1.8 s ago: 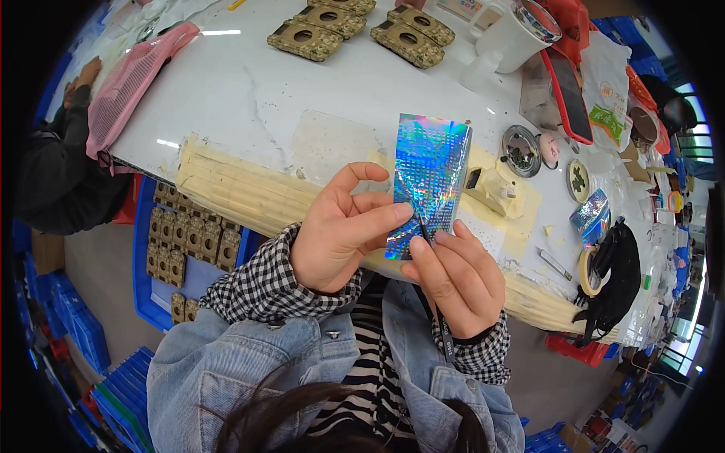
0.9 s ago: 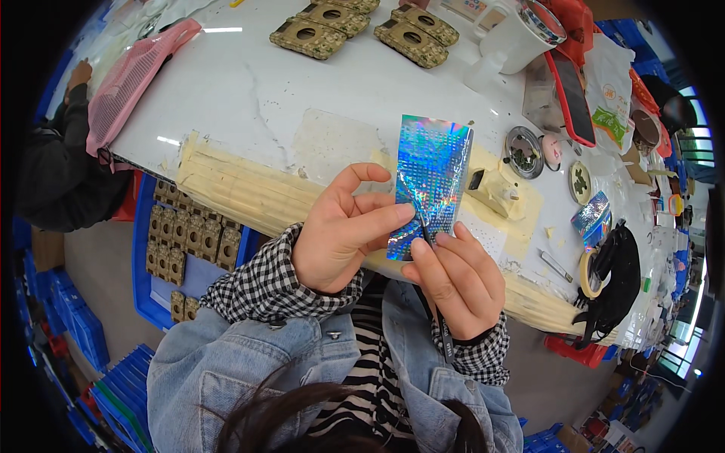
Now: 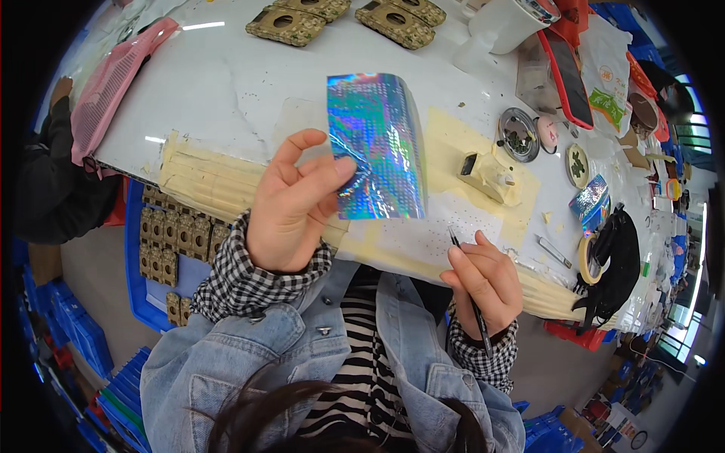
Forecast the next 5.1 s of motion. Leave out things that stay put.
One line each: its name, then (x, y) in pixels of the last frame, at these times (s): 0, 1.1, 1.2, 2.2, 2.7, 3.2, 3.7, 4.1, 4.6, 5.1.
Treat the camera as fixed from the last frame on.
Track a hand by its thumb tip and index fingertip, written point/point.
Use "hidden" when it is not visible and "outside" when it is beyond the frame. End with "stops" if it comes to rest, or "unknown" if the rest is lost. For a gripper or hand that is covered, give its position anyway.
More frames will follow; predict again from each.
blue holographic sticker sheet: (376, 147) (367, 147) (367, 147) (408, 171) (403, 173) (408, 169) (415, 167) (409, 176) (380, 160) (378, 161)
black tweezers: (472, 294) (450, 295) (464, 293) (453, 282) (449, 280) (429, 292) (424, 294) (451, 304) (449, 310) (441, 306)
left hand: (341, 163)/(328, 134) (333, 155)/(319, 128) (334, 158)/(321, 130) (379, 189)/(383, 174) (383, 203)/(376, 165) (384, 195)/(376, 165) (383, 195)/(375, 165) (378, 191)/(369, 161) (343, 162)/(336, 134) (342, 162)/(336, 137)
right hand: (436, 275)/(450, 249) (437, 276)/(443, 260) (447, 273)/(453, 261) (409, 249)/(431, 223) (411, 246)/(430, 224) (400, 246)/(410, 223) (396, 250)/(400, 231) (410, 262)/(421, 245) (428, 282)/(434, 265) (434, 280)/(432, 264)

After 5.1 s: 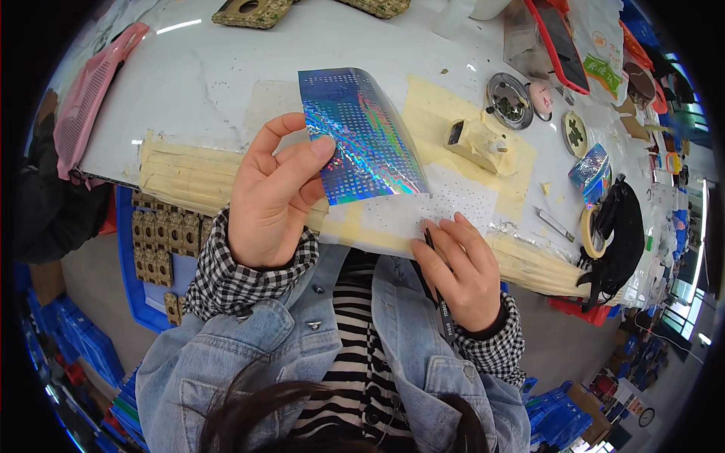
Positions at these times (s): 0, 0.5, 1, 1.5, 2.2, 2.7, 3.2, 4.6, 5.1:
blue holographic sticker sheet: (357, 137) (362, 141) (382, 144) (394, 152) (391, 154) (391, 152) (390, 153) (391, 157) (366, 136)
black tweezers: (438, 288) (474, 288) (449, 273) (442, 264) (438, 262) (441, 263) (439, 266) (433, 276) (454, 293)
left hand: (316, 141)/(311, 116) (324, 148)/(331, 124) (357, 168)/(363, 153) (367, 181)/(372, 152) (367, 186)/(360, 143) (369, 186)/(359, 143) (370, 185)/(361, 145) (368, 177)/(356, 142) (332, 147)/(322, 115)
right hand: (429, 260)/(426, 242) (449, 258)/(448, 237) (403, 240)/(420, 208) (400, 226)/(417, 200) (400, 222)/(414, 199) (402, 221)/(413, 199) (399, 221)/(411, 198) (390, 239)/(397, 209) (429, 267)/(439, 246)

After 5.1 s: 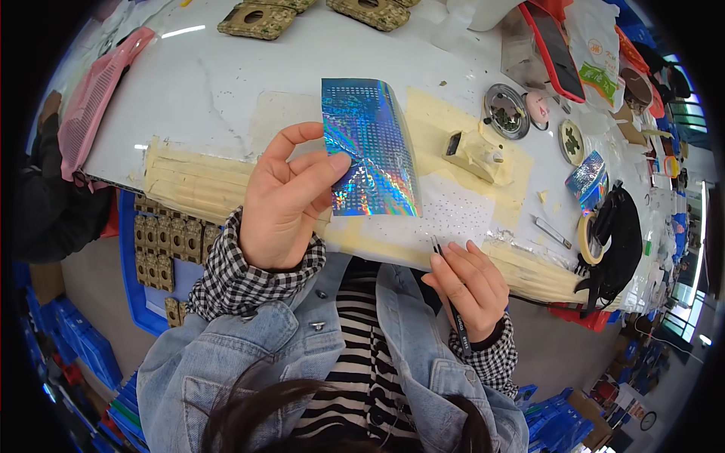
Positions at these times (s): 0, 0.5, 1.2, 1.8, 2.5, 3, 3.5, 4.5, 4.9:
blue holographic sticker sheet: (368, 148) (367, 150) (369, 151) (364, 146) (407, 166) (407, 161) (403, 157) (409, 164) (411, 168)
black tweezers: (452, 300) (437, 298) (451, 298) (489, 290) (445, 279) (446, 279) (447, 280) (432, 292) (446, 294)
left hand: (336, 159)/(326, 127) (330, 163)/(324, 131) (331, 163)/(326, 133) (343, 164)/(348, 149) (377, 186)/(373, 161) (379, 196)/(370, 158) stops
right hand: (428, 275)/(437, 255) (425, 275)/(426, 256) (429, 278)/(437, 265) (462, 324)/(471, 236) (401, 255)/(417, 219) (402, 253)/(421, 215) (400, 249)/(417, 214) (391, 255)/(403, 226) (397, 260)/(411, 228)

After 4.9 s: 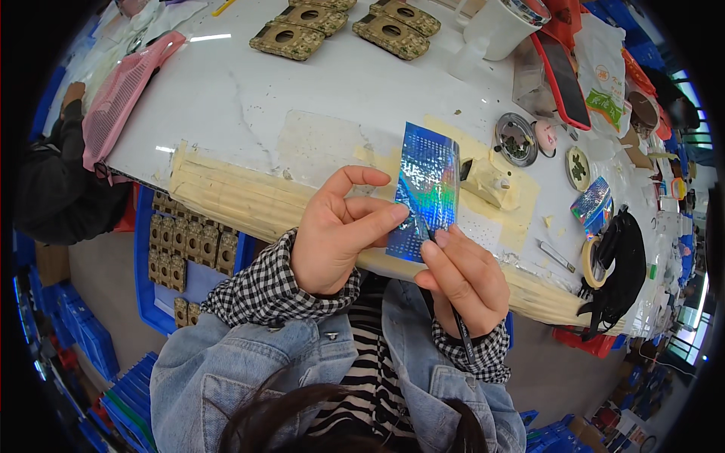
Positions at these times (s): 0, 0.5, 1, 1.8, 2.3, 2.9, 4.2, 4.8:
blue holographic sticker sheet: (427, 190) (412, 181) (394, 169) (402, 177) (415, 189) (420, 187) (420, 186) (396, 177)
black tweezers: (454, 307) (466, 318) (438, 311) (477, 319) (467, 305) (457, 292) (433, 304) (467, 325)
left hand: (394, 213)/(386, 180) (377, 190)/(365, 162) (355, 178)/(345, 149) (363, 185)/(359, 156) (390, 208)/(391, 191) (395, 211)/(395, 182) (390, 209)/(388, 182) (351, 186)/(352, 157)
right hand: (410, 274)/(425, 245) (427, 293)/(443, 268) (417, 291)/(425, 270) (445, 302)/(457, 274) (419, 277)/(435, 246) (421, 259)/(428, 232) (403, 260)/(408, 240) (443, 301)/(451, 283)

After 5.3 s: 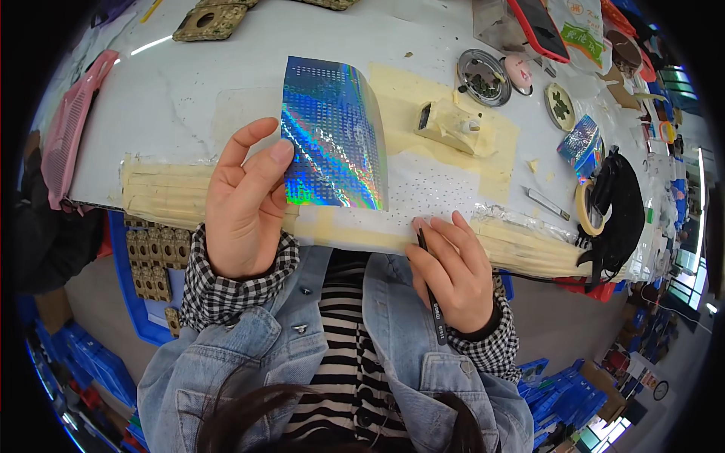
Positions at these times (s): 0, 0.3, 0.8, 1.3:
blue holographic sticker sheet: (333, 134) (337, 135) (360, 151) (361, 152)
black tweezers: (432, 289) (446, 292) (439, 282) (429, 257)
left hand: (271, 146)/(273, 119) (281, 156)/(285, 123) (325, 177)/(328, 160) (333, 184)/(329, 152)
right hand: (422, 262)/(418, 245) (430, 267)/(428, 253) (392, 264)/(403, 216) (374, 238)/(382, 191)

